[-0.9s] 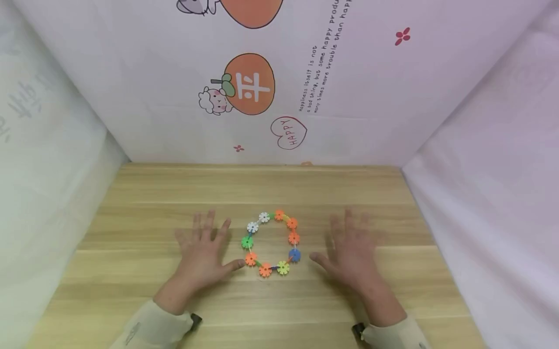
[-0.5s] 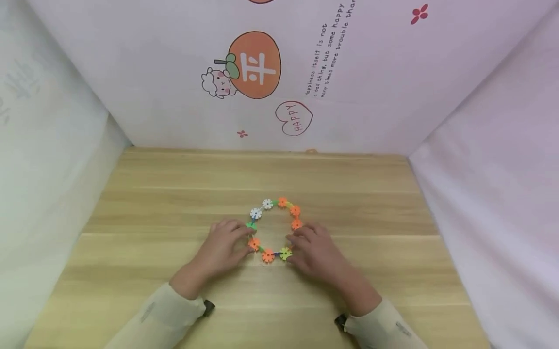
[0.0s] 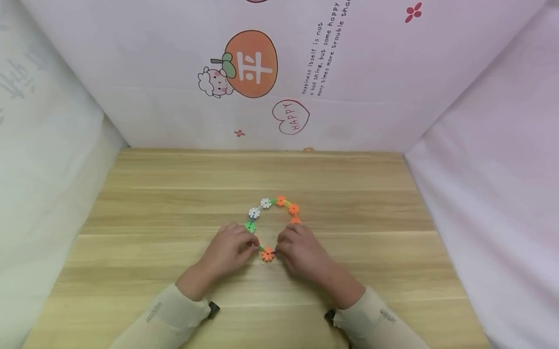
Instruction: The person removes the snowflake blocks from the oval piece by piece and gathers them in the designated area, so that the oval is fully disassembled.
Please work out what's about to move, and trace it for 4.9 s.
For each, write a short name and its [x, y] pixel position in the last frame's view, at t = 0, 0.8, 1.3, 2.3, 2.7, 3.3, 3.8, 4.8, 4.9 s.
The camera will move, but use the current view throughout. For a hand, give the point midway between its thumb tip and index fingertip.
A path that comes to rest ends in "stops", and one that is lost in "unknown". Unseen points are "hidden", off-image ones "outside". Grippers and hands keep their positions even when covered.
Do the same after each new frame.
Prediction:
dark blue snowflake block: [277, 246] [279, 230] [282, 225] [282, 228] [291, 225] [292, 225] [289, 227] [284, 225] [284, 225]
left hand: [263, 248] [272, 232] [275, 226] [273, 231] [268, 232] [281, 256] [286, 232] stops
right hand: [283, 252] [285, 227] [279, 228] [280, 229] [289, 227] [288, 228] [286, 230] [302, 227] [301, 227]

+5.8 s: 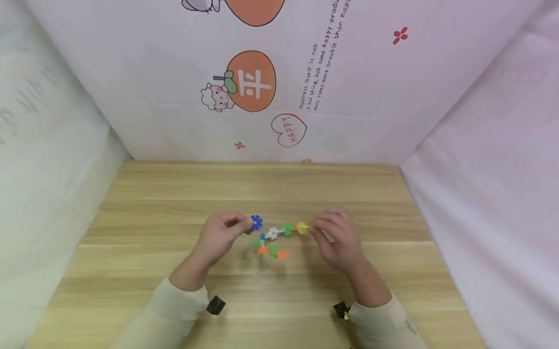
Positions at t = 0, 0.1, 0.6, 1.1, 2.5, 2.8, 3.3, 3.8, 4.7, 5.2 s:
dark blue snowflake block: [256, 223] [251, 221] [229, 213] [220, 213] [218, 214] [218, 214] hidden hidden [219, 216] [219, 216]
left hand: [259, 225] [253, 224] [231, 215] [222, 213] [218, 215] [218, 215] [239, 208] [268, 215] [297, 235] [295, 234]
right hand: [313, 229] [315, 229] [315, 230] [313, 230] [309, 230] [309, 230] [308, 229] [309, 228] [302, 234] [301, 233]

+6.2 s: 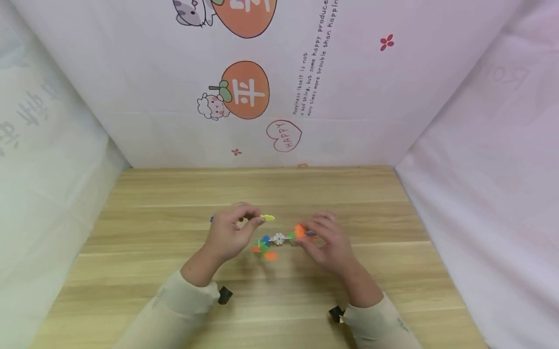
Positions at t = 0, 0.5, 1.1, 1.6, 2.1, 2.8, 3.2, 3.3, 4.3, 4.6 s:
yellow snowflake block: [268, 218] [259, 215] [247, 212] [229, 209] [213, 211] [204, 220] stops
left hand: [271, 222] [261, 218] [249, 214] [229, 210] [212, 212] [204, 218] [204, 218] [204, 218] [207, 219] [219, 216]

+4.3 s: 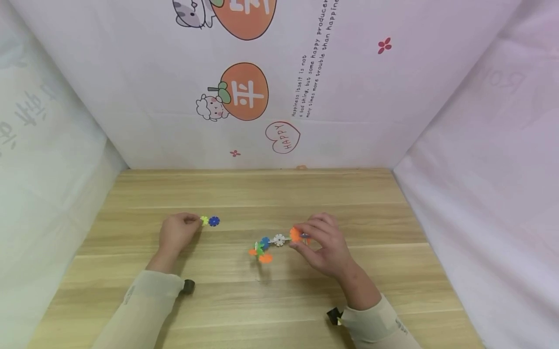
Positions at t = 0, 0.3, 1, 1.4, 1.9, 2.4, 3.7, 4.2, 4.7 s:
orange snowflake block: [294, 236] [294, 236] [291, 236] [289, 238] [285, 240] [283, 241] [280, 238] [247, 222] [222, 213]
light blue snowflake block: [305, 237] hidden hidden hidden [295, 240] [294, 241] [290, 238] [305, 237] [306, 235]
left hand: [205, 220] [217, 217] [253, 228] [272, 236] [287, 242] [283, 244] [280, 241] [251, 225] [224, 213]
right hand: [297, 236] [296, 237] [293, 238] [290, 240] [287, 243] [292, 242] [296, 240] [314, 237] [315, 236]

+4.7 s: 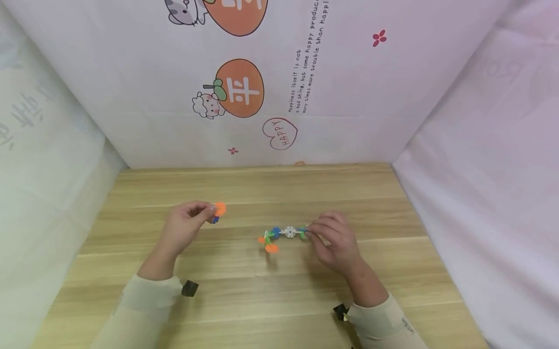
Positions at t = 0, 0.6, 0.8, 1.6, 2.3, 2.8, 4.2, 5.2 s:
orange snowflake block: [219, 209] [203, 211] [199, 212] [191, 219] [193, 220] hidden [192, 219] [192, 219]
light blue snowflake block: [302, 231] [300, 232] [300, 231] [298, 231] [298, 232] [294, 231] [283, 234] [276, 231]
left hand: [222, 210] [205, 209] [199, 210] [191, 217] [193, 218] [231, 215] [284, 237] [278, 231]
right hand: [311, 231] [310, 232] [309, 232] [306, 233] [304, 232] [300, 232] [288, 234] [286, 235]

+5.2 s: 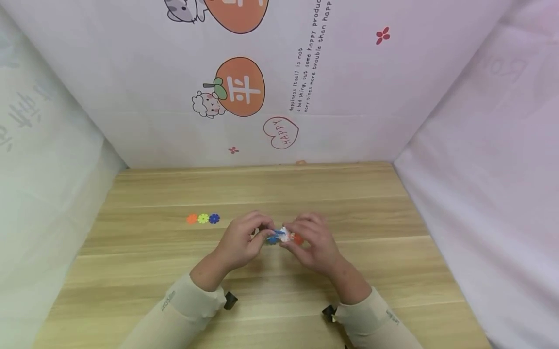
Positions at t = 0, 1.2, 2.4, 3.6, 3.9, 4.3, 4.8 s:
light blue snowflake block: [278, 233] [240, 207] [179, 216] stops
left hand: [280, 232] [242, 209] [180, 213] [180, 216] [187, 212] [207, 208] [233, 213]
right hand: [287, 236] [299, 234] [296, 235] [294, 236] stops

